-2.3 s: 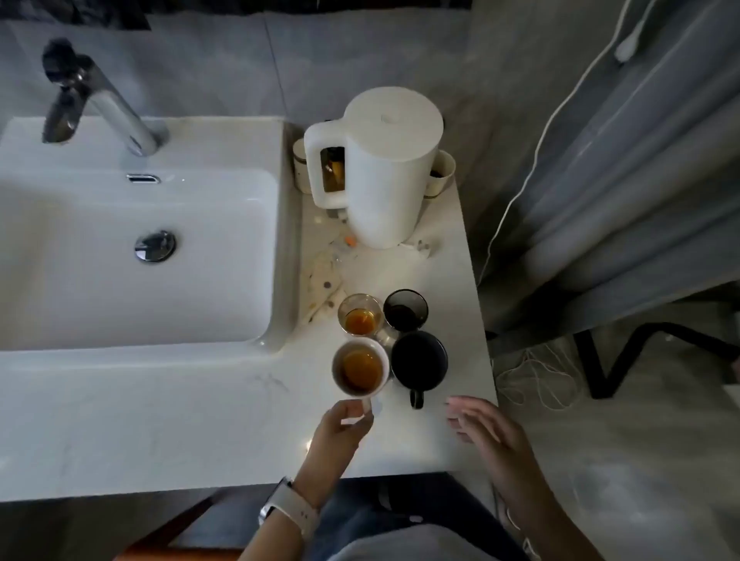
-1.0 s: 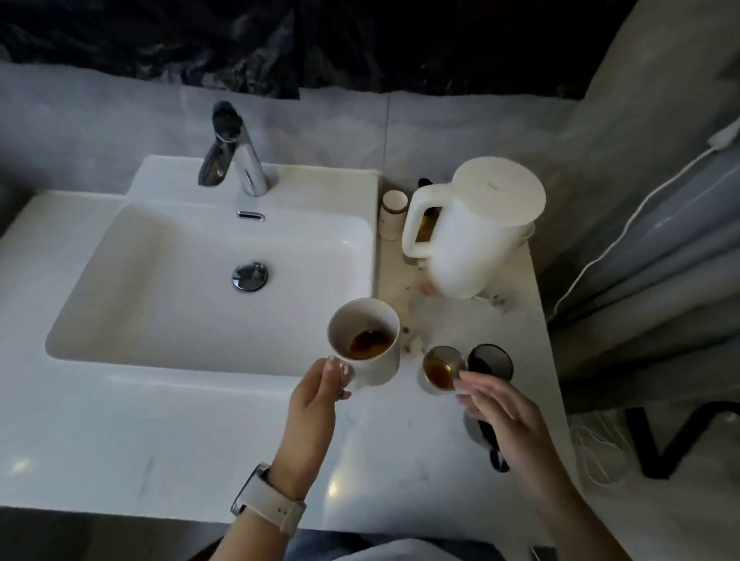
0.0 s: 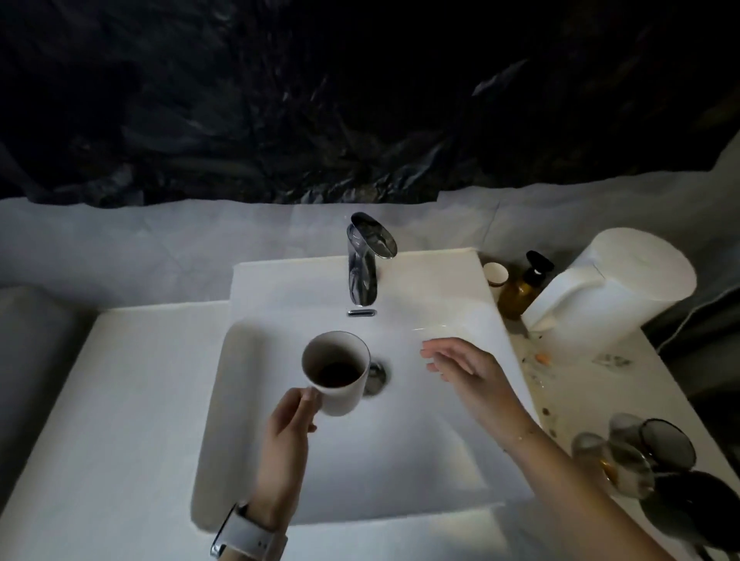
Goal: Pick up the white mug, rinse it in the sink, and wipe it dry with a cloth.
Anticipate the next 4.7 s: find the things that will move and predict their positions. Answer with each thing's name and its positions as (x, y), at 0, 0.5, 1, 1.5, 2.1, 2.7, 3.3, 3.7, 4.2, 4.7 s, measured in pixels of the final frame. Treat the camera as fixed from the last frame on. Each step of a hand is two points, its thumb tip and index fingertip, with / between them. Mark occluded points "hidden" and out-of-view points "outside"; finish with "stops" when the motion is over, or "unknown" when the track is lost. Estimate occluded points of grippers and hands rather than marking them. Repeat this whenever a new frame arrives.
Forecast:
white mug: (336, 370) (334, 353) (356, 346) (367, 344) (364, 346) (371, 350) (365, 358) (356, 351) (352, 356) (338, 349)
cream spotted cloth: (548, 416) (548, 416) (548, 416) (548, 416) (548, 416) (537, 388) (514, 368) (412, 359) (436, 370) (459, 385)
left hand: (313, 391)/(319, 414) (311, 366)/(318, 385) (333, 359)/(340, 378) (342, 356)/(341, 376) (331, 339)/(335, 368) (342, 361)/(344, 376) (327, 361)/(330, 382) (333, 348)/(321, 376) (352, 352)/(347, 370) (348, 344)/(340, 366)
right hand: (434, 357)/(423, 351) (380, 239)/(383, 267) (375, 224)/(371, 249) (396, 392)/(408, 347) (354, 372)/(370, 327) (537, 393)/(532, 377) (514, 354)/(514, 343) (423, 336)/(410, 331) (454, 347)/(444, 346) (473, 360)/(459, 362)

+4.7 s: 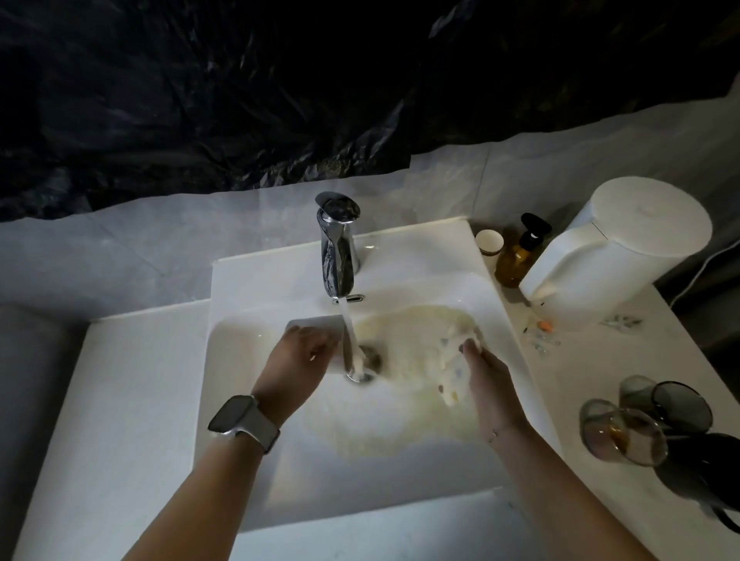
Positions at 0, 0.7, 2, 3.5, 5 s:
white mug: (320, 344) (334, 345) (326, 351) (333, 354) (338, 349)
cream spotted cloth: (456, 364) (368, 338) (362, 335) (364, 342) (379, 326)
left hand: (330, 337)/(325, 361) (316, 343)/(312, 368) (305, 334)/(311, 322) (316, 321)/(341, 333) (318, 325)/(333, 331)
right hand: (466, 340)/(452, 343) (372, 331)/(373, 324) (363, 371)/(357, 389) (369, 380)/(377, 375) (385, 296)/(394, 316)

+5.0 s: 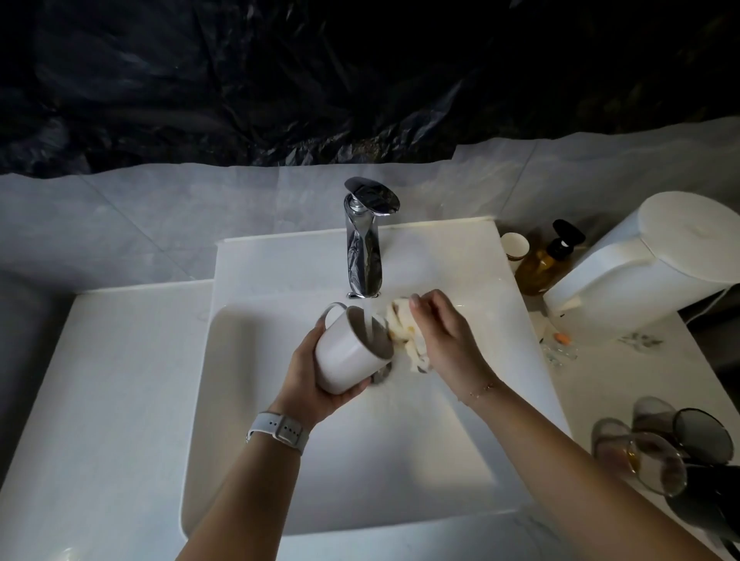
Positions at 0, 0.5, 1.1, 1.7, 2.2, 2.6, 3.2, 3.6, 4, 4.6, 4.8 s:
cream spotted cloth: (406, 331) (384, 348) (386, 321) (393, 332) (379, 344) (416, 310) (381, 315) (380, 334) (394, 337) hidden hidden
left hand: (332, 322)/(346, 329) (339, 312)/(358, 326) (341, 302)/(339, 319) (340, 318)/(347, 333) (339, 312)/(357, 326) (341, 317)/(362, 325) (347, 315)/(365, 320) (331, 318)/(362, 320) (354, 310)/(384, 330) (347, 315)/(372, 327) (344, 313)/(372, 324)
right hand: (412, 299)/(420, 321) (381, 360)/(382, 338) (356, 304)/(359, 328) (368, 318)/(375, 353) (346, 347)/(375, 364) (413, 277)/(407, 286) (384, 326)/(397, 333) (392, 329)/(398, 349) (399, 340)/(398, 352) (368, 330)/(375, 344) (363, 336)/(347, 332)

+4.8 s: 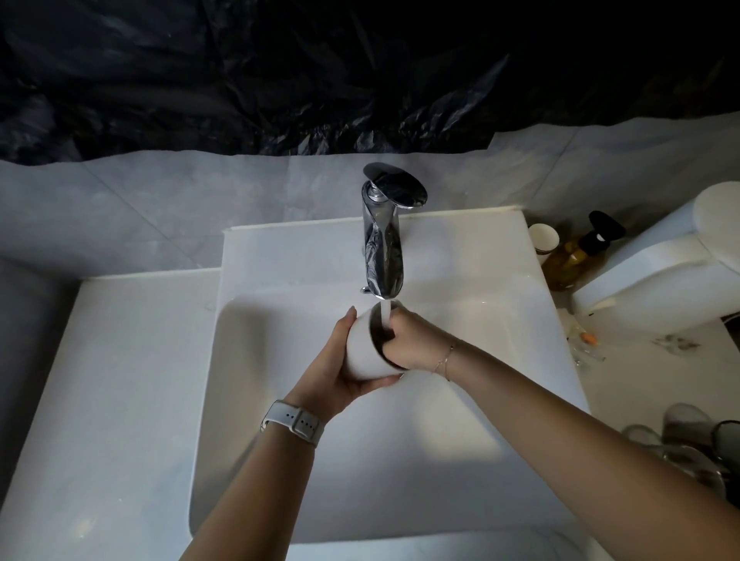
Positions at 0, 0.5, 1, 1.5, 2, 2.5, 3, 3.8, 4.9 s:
white mug: (372, 344) (379, 342) (378, 348) (375, 348) (363, 347) (376, 350) (373, 367) (354, 349) (379, 344)
cream spotted cloth: hidden hidden (433, 336) (403, 338) (397, 345) (405, 332) (408, 354) (404, 338) (421, 351)
left hand: (358, 310)/(388, 322) (367, 308)/(380, 319) (359, 319)/(376, 330) (354, 317)/(382, 325) (346, 314)/(364, 320) (357, 317)/(375, 316) (344, 328)/(391, 338) (363, 324)/(361, 321) (354, 321)/(372, 336)
right hand: (379, 336)/(361, 331) (390, 338)/(372, 319) (443, 334)/(433, 316) (410, 338)/(408, 315) (389, 346)/(395, 376) (390, 339)/(405, 346) (395, 361)/(411, 356) (386, 342)/(396, 351) (409, 337)/(414, 339)

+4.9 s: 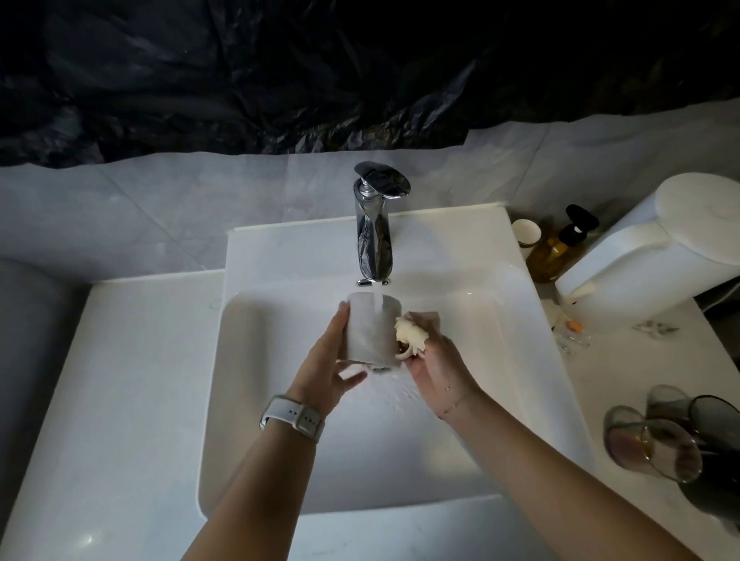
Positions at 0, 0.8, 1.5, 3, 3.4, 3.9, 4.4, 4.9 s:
white mug: (373, 330) (373, 334) (362, 336) (386, 339) (387, 333) (377, 334) (368, 325) (347, 309)
cream spotted cloth: (413, 334) (410, 308) hidden (429, 367) (442, 316) (435, 322) (429, 328) (460, 359)
left hand: (350, 308)/(368, 324) (347, 320)/(367, 317) (330, 318)/(352, 318) (352, 335)/(341, 355) (353, 334)/(338, 356) (361, 330)/(348, 352) (360, 330)/(348, 348) (365, 330)/(359, 344)
right hand: (402, 322)/(405, 323) (388, 319)/(396, 287) (389, 320)/(384, 298) (428, 330)/(420, 338) (426, 321)/(438, 298) (375, 317)/(369, 326) (425, 314)/(406, 313) (438, 328)/(436, 332)

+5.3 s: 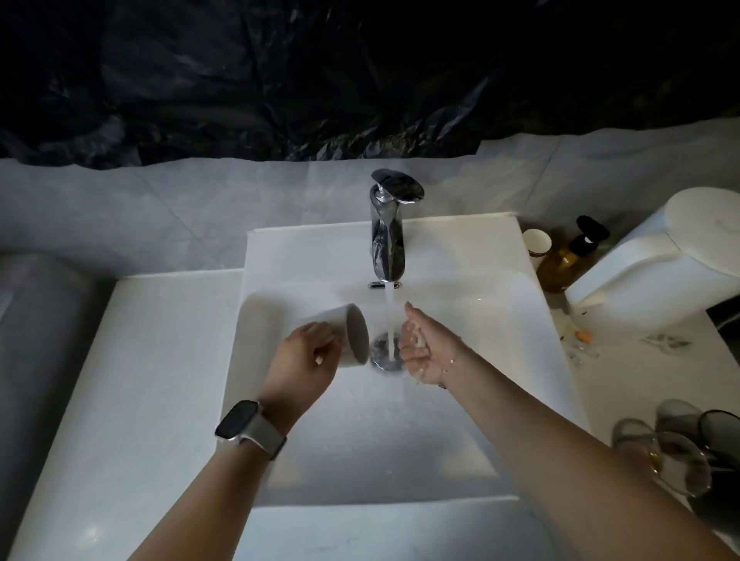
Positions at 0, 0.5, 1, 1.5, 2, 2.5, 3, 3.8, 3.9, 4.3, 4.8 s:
white mug: (340, 335) (366, 330) (384, 328) (386, 333) (382, 334) (378, 330) (371, 332) (395, 350) (389, 348) (380, 333) (384, 354)
cream spotted cloth: (417, 344) (419, 328) (445, 322) (417, 296) (401, 308) (385, 319) (385, 325) (416, 315) (423, 319) (412, 322) (431, 306)
left hand: (335, 338)/(324, 356) (336, 335)/(326, 355) (352, 331)/(342, 352) (364, 336)/(357, 356) (375, 334)/(358, 356) (367, 329)/(351, 352) (354, 319)/(338, 340) (367, 311)/(366, 311) (366, 314)/(362, 307) (355, 313)/(377, 320) (364, 331)/(377, 335)
right hand: (403, 306)/(411, 330) (418, 315)/(406, 305) (427, 312)/(449, 308) (413, 310)/(434, 305) (389, 330)/(385, 338) (383, 316)/(374, 323) (385, 338)/(373, 321) (400, 317)/(400, 333) (402, 317)/(403, 330) (409, 331)/(410, 307) (400, 334)/(369, 324)

